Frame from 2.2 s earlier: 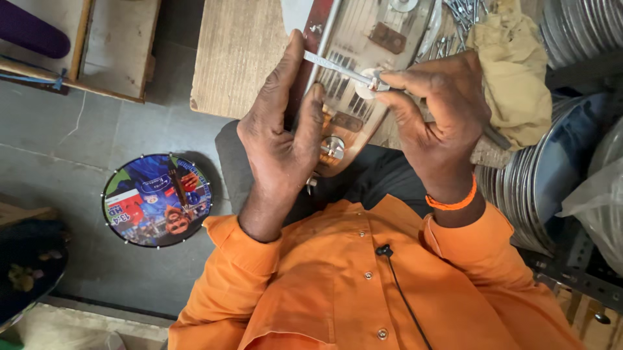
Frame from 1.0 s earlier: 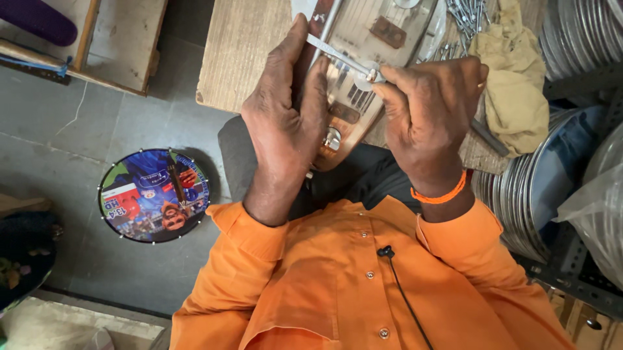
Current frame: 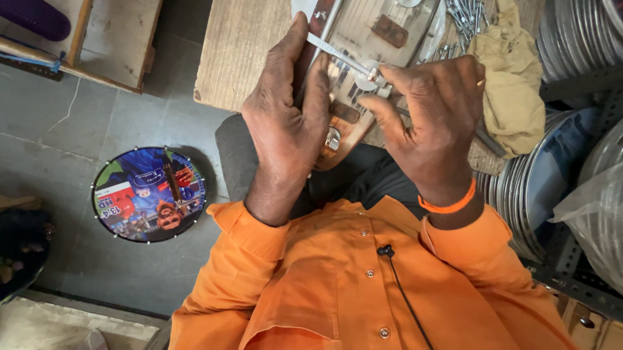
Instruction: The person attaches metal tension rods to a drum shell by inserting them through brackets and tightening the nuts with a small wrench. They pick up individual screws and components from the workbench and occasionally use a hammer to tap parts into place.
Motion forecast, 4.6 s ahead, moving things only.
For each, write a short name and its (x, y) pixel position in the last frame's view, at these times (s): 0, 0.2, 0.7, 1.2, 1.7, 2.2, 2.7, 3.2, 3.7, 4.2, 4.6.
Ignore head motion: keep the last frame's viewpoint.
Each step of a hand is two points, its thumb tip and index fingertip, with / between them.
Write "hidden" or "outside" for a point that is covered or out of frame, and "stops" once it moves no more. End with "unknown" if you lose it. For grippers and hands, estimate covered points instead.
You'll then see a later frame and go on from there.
metal drum shell with red rim: (364, 63) (364, 63) (366, 66) (368, 61) (365, 60) (361, 63) (348, 56) (338, 58) (353, 49) (352, 59) (356, 59)
small steel wrench: hidden hidden hidden hidden hidden (407, 111) (407, 111) (421, 120) (481, 82) hidden (257, 121)
hooked metal tension rod: (343, 56) (340, 56) (344, 62) (346, 57) (343, 52) (342, 27) (331, 17) (318, 4) (342, 33) (347, 44) (347, 44)
small metal nut: (381, 80) (380, 79) (383, 85) (386, 77) (383, 73) (381, 53) (373, 31) (362, 17) (385, 51) (388, 62) (394, 61)
left hand: (320, 62)/(296, 25) (320, 64)/(296, 26) (320, 67)/(296, 30) (321, 68)/(300, 30) (320, 68)/(299, 31) (312, 42)/(294, 8) (307, 33)/(286, 14) (301, 19)/outside (319, 50)/(291, 19) (325, 55)/(296, 25) (326, 57)/(298, 27)
right hand: (361, 99)/(387, 73) (371, 89)/(389, 72) (362, 111)/(392, 83) (375, 78)/(398, 74) (375, 79)/(392, 69) (454, 79)/(457, 76) (408, 129)/(414, 118) (426, 120)/(429, 115) (542, 62)/(537, 67) (455, 136)/(468, 104) (385, 120)/(393, 128)

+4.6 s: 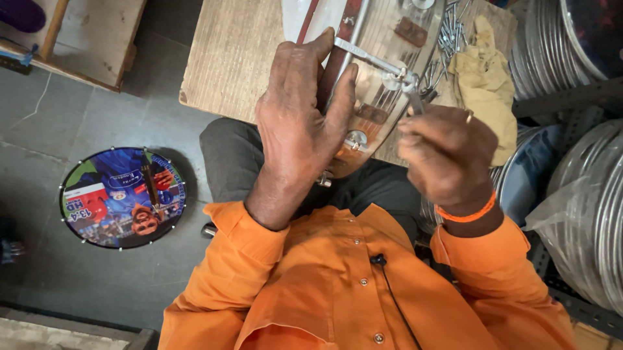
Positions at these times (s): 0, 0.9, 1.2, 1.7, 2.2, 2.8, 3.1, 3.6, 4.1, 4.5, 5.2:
metal drum shell with red rim: (378, 73) (382, 72) (385, 74) (381, 68) (378, 62) (377, 68) (378, 67) (381, 65) (384, 73) (384, 67) (386, 60)
small steel wrench: (419, 105) hidden hidden (506, 63) (501, 47) (470, 46) (605, 92) hidden (480, 59) hidden (479, 21)
hooked metal tension rod: (370, 58) (377, 54) (381, 58) (377, 44) (367, 50) (369, 51) (369, 50) (374, 49) (384, 69) (379, 51) (382, 35)
small metal nut: (410, 78) (415, 71) (418, 79) (419, 57) (410, 71) (408, 67) (408, 70) (413, 73) (421, 88) (417, 73) (419, 51)
left hand: (348, 70)/(326, 40) (347, 67)/(328, 30) (355, 67)/(336, 30) (351, 58)/(334, 24) (344, 63)/(322, 51) (346, 63)/(322, 52) (344, 64)/(322, 44) (351, 61)/(331, 45) (360, 77)/(338, 65) (357, 59)/(336, 47) (360, 47)/(338, 35)
right hand: (398, 132)/(406, 140) (511, 90)/(516, 65) (422, 112)/(425, 128) (481, 31)/(452, 51) (484, 9)/outside outside (545, 53)/outside (392, 119)/(404, 125) (471, 11)/outside (487, 109)/(494, 77) outside

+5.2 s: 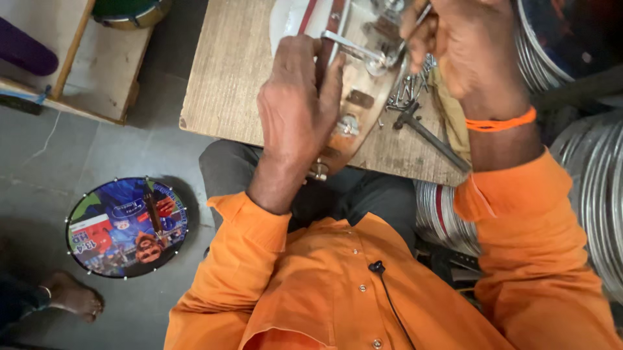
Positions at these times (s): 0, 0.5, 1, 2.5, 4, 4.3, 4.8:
metal drum shell with red rim: (360, 68) (359, 70) (358, 69) (349, 79) (337, 68) (347, 76) (347, 92)
small steel wrench: (417, 21) (407, 84) (394, 94) (404, 86) (369, 136) (369, 136) hidden
hooked metal tension rod: (354, 48) (354, 52) (356, 50) (328, 90) (315, 86) (329, 113) (336, 159)
hooked metal tension rod: hidden hidden hidden hidden (383, 89) (420, 82) (347, 81)
small metal nut: (389, 60) (389, 69) (390, 68) (358, 104) (346, 94) (362, 118) (367, 162)
left hand: (337, 59)/(317, 50) (338, 62)/(316, 53) (339, 62)/(316, 52) (309, 93)/(291, 90) (304, 98)/(282, 111) (317, 122)/(294, 129) (326, 165)/(302, 161)
right hand: outside (400, 102)/(411, 78) (388, 106)/(395, 114) (397, 76)/(391, 55) (373, 104)/(376, 92) (419, 82)/(415, 79) (359, 92)/(367, 80)

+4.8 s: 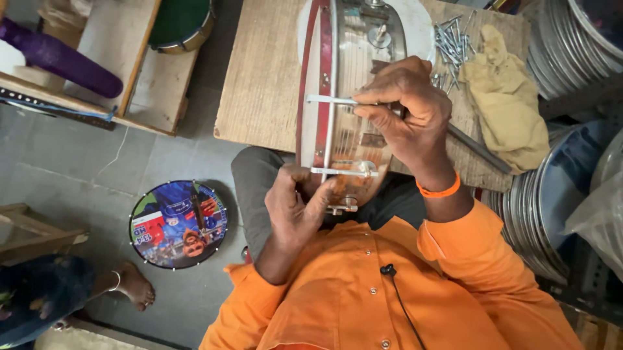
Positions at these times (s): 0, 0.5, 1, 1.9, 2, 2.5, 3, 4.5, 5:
metal drum shell with red rim: (349, 105) (350, 106) (352, 107) (353, 109) (352, 110) (349, 109) (351, 106) (323, 98) (326, 93)
hooked metal tension rod: (342, 172) (347, 175) (347, 178) (347, 181) (347, 181) (342, 181) (350, 178) (301, 172) (309, 168)
hooked metal tension rod: (339, 100) (338, 108) (349, 113) (347, 116) (347, 118) (344, 118) (347, 113) (287, 106) (295, 106)
small metal nut: (374, 174) (379, 177) (379, 179) (378, 180) (378, 180) (372, 181) (373, 179) (319, 176) (329, 172)
left hand: (332, 179)/(308, 176) (312, 116)/(312, 95) (318, 118)/(319, 104) (312, 122)/(312, 109) (311, 122)/(314, 108) (311, 125)/(311, 108) (329, 147)/(308, 109) (279, 130)/(248, 100) (287, 128)/(254, 97)
right hand: (352, 110)/(360, 97) (353, 117)/(361, 102) (346, 135)/(357, 98) (345, 136)/(354, 108) (345, 137)/(354, 110) (339, 134)/(348, 109) (337, 134)/(349, 98) (429, 69)/(429, 62) (390, 89)/(388, 87)

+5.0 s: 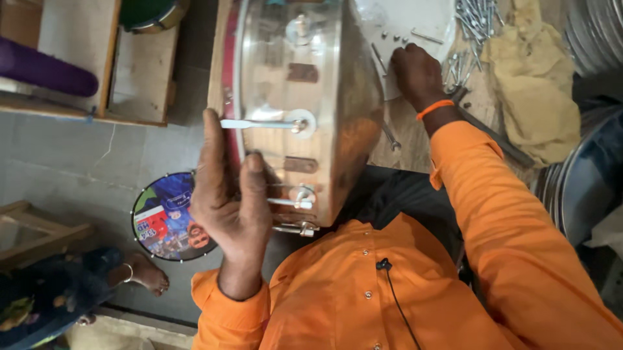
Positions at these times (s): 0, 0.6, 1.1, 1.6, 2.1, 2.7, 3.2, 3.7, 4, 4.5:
metal drum shell with red rim: (300, 105) (296, 125) (303, 140) (312, 141) (307, 141) (309, 142) (312, 145) (315, 142) (318, 143) (308, 140)
hooked metal tension rod: (282, 201) (294, 208) (297, 214) (302, 218) (302, 220) (303, 223) (304, 225) (306, 223) (311, 221) (305, 208)
hooked metal tension rod: (261, 124) (277, 126) (283, 134) (289, 138) (288, 142) (291, 144) (294, 147) (297, 145) (301, 141) (292, 128)
small metal nut: (307, 205) (319, 211) (322, 217) (326, 220) (325, 223) (326, 226) (328, 229) (330, 227) (333, 224) (330, 210)
small metal nut: hidden (353, 134) (333, 137) (341, 139) (338, 144) (340, 144) (343, 151) (347, 147) (346, 151) (341, 130)
left hand: (252, 155)/(207, 117) (266, 159)/(219, 125) (271, 165)/(223, 128) (277, 171)/(231, 139) (276, 173)/(234, 142) (278, 175)/(235, 144) (279, 177)/(237, 143) (282, 177)/(240, 143) (288, 172)/(245, 136) (281, 161)/(236, 127)
right hand: (397, 61)/(394, 58) (359, 134)/(362, 126) (329, 138)/(339, 127) (331, 145)/(344, 125) (335, 157)/(338, 132) (340, 148)/(338, 133) (338, 156)/(339, 141) (340, 149)/(352, 140) (338, 157)/(348, 141) (368, 138)/(376, 112)

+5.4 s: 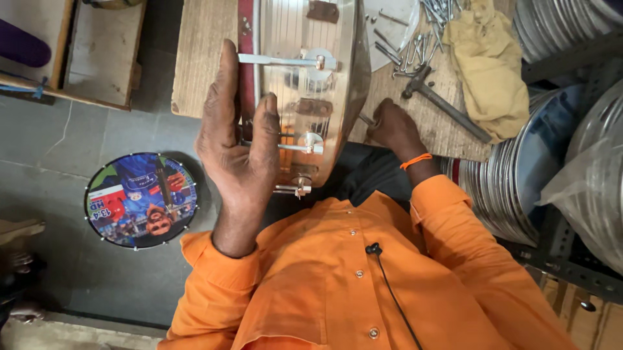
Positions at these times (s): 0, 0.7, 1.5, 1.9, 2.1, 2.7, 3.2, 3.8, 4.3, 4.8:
metal drum shell with red rim: (304, 83) (307, 89) (314, 93) (302, 94) (304, 94) (301, 95) (278, 87) (290, 94) (302, 94) (309, 96)
small steel wrench: (368, 121) (492, 61) (399, 103) (387, 106) (429, 132) (352, 120) (310, 109) (393, 53) (353, 118) (398, 46)
hooked metal tension rod: (292, 148) (295, 160) (287, 167) (272, 169) (278, 166) (283, 169) (267, 161) (276, 168) (284, 167) (291, 173)
hooked metal tension rod: (282, 61) (294, 72) (300, 83) (295, 91) (298, 84) (298, 86) (265, 75) (287, 86) (300, 87) (314, 96)
small metal nut: (318, 150) (324, 162) (315, 175) (299, 179) (306, 173) (313, 175) (307, 174) (301, 172) (309, 175) (312, 181)
small metal nut: (330, 64) (343, 76) (346, 96) (331, 102) (333, 94) (337, 93) (303, 76) (320, 95) (339, 94) (346, 110)
left hand: (271, 100)/(227, 61) (286, 113)/(231, 69) (278, 105)/(261, 104) (246, 69)/(240, 107) (250, 65)/(242, 106) (251, 72)/(240, 108) (212, 68)/(221, 99) (242, 70)/(241, 106) (256, 68)/(248, 101) (274, 73)/(262, 106)
right hand: (370, 129)/(380, 117) (542, 39)/(524, 48) (390, 104)/(402, 91) (375, 108)/(377, 89) (451, 149)/(446, 139) (334, 157)/(336, 166) (286, 162)/(281, 166) (401, 64)/(401, 31) (336, 160)/(346, 171) (442, 6)/outside

